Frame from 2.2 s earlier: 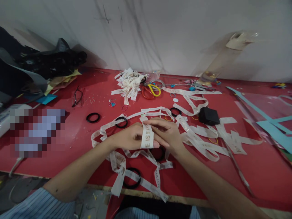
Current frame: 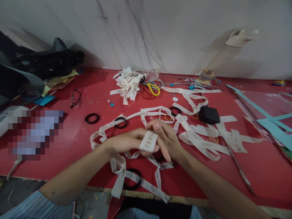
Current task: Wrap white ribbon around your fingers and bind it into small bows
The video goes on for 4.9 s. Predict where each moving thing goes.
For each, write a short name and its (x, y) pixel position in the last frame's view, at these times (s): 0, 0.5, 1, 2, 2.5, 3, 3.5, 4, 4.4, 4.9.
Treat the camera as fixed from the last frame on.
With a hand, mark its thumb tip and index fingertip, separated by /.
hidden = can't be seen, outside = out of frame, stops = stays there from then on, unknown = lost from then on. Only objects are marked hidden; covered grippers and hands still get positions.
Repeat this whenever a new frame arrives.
white printed ribbon piece: (149, 141) (134, 119) (135, 120) (140, 120) (148, 127) (148, 134) (146, 131) (148, 127) (149, 132) (148, 132)
left hand: (161, 150)/(161, 159) (140, 113)/(148, 121) (143, 116)/(154, 121) (147, 122)/(157, 119) (151, 123)/(141, 132) (156, 144)/(154, 151) (158, 137)/(159, 143) (151, 129)/(159, 118) (155, 135)/(166, 121) (154, 131)/(164, 115)
right hand: (151, 124)/(147, 133) (148, 133)/(143, 129) (145, 136)/(141, 126) (143, 131)/(147, 140) (151, 135)/(144, 140) unknown

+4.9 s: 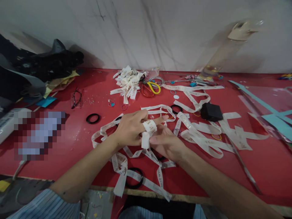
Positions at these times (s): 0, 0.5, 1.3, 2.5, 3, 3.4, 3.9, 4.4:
white printed ribbon piece: (149, 131) (146, 124) (149, 122) (150, 124) (149, 122) (150, 120) (149, 121) (149, 123)
left hand: (154, 130)/(165, 114) (146, 123)/(156, 110) (142, 126)/(141, 129) (147, 124)/(143, 129) (158, 128)/(154, 129) (155, 122)/(149, 128) (145, 126)/(143, 130) (147, 128)/(144, 132)
right hand: (148, 139)/(149, 129) (146, 130)/(151, 117) (151, 125)/(152, 116) (161, 126)/(161, 128) (160, 118)/(165, 118) (159, 115)/(162, 114) (155, 118)/(157, 116) (152, 119)/(156, 117)

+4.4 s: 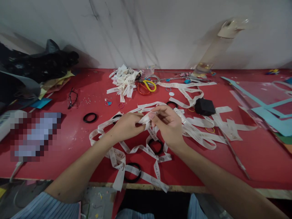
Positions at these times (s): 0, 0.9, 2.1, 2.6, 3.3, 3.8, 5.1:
white printed ribbon piece: (146, 119) (147, 119) (139, 116) (140, 115) (134, 110) (141, 115) (149, 120)
left hand: (144, 125)/(141, 129) (143, 121)/(139, 126) (146, 114)/(148, 114) (147, 111)/(148, 114) (139, 107)/(140, 109) (149, 113)/(151, 116) (151, 125)/(148, 127)
right hand: (148, 115)/(152, 113) (151, 114)/(154, 112) (150, 116)/(154, 111) (143, 118)/(147, 119) (146, 117)/(140, 117) (142, 122)/(144, 124) (157, 113)/(160, 121)

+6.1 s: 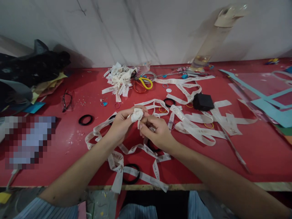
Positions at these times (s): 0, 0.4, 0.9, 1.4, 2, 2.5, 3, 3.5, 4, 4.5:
white printed ribbon piece: (137, 116) (137, 113) (136, 112) (137, 112) (138, 113) (138, 113) (135, 112) (132, 111) (130, 110) (133, 111)
left hand: (145, 113)/(146, 118) (143, 112)/(147, 114) (136, 112)/(139, 115) (135, 113)/(138, 115) (138, 114)/(140, 117) (140, 113)/(142, 117) (138, 109)/(138, 117) (138, 106)/(139, 112) (137, 104)/(138, 109) (139, 107)/(142, 111)
right hand: (138, 126)/(141, 132) (138, 124)/(141, 127) (143, 119)/(142, 119) (143, 119)/(142, 120) (144, 121)/(144, 127) (144, 123)/(143, 130) (145, 117)/(142, 118) (147, 113)/(146, 112) (164, 113)/(157, 107) (166, 111)/(160, 105)

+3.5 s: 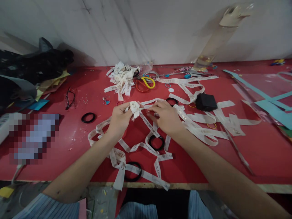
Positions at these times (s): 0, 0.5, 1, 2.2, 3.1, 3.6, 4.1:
left hand: (141, 104)/(142, 111) (140, 103)/(141, 107) (142, 106)/(144, 110) (138, 106)/(141, 104) (141, 110)/(147, 107) stops
right hand: (149, 112)/(148, 111) (167, 112)/(159, 106) (168, 110)/(162, 104) (148, 112)/(153, 108) (148, 112)/(153, 108) (146, 114)/(151, 109) (144, 116)/(148, 111)

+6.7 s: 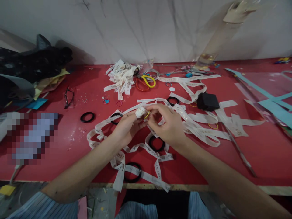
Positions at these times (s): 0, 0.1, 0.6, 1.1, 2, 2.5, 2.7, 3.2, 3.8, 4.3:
white printed ribbon piece: (141, 113) (140, 112) (142, 113) (144, 112) (145, 111) (146, 112) (146, 111) (150, 107) (148, 117) (145, 114)
small yellow elastic band: (147, 115) (147, 115) (147, 115) (147, 116) (147, 115) (148, 116) (148, 117) (156, 107) (153, 113) (150, 114)
left hand: (145, 110)/(147, 110) (145, 109)/(147, 108) (148, 111)/(150, 111) (151, 111)/(153, 107) (146, 111)/(149, 105) (146, 110)/(153, 112) (146, 111)/(152, 117) (142, 108)/(147, 110) (149, 110)/(146, 116) (149, 109)/(144, 108)
right hand: (152, 117)/(145, 111) (151, 117)/(146, 112) (149, 116)/(145, 109) (148, 116)/(147, 112) (147, 117)/(146, 110) (149, 116)/(149, 113) (149, 116)/(149, 114) (154, 105)/(156, 107) (148, 112)/(150, 110) (146, 114)/(149, 109)

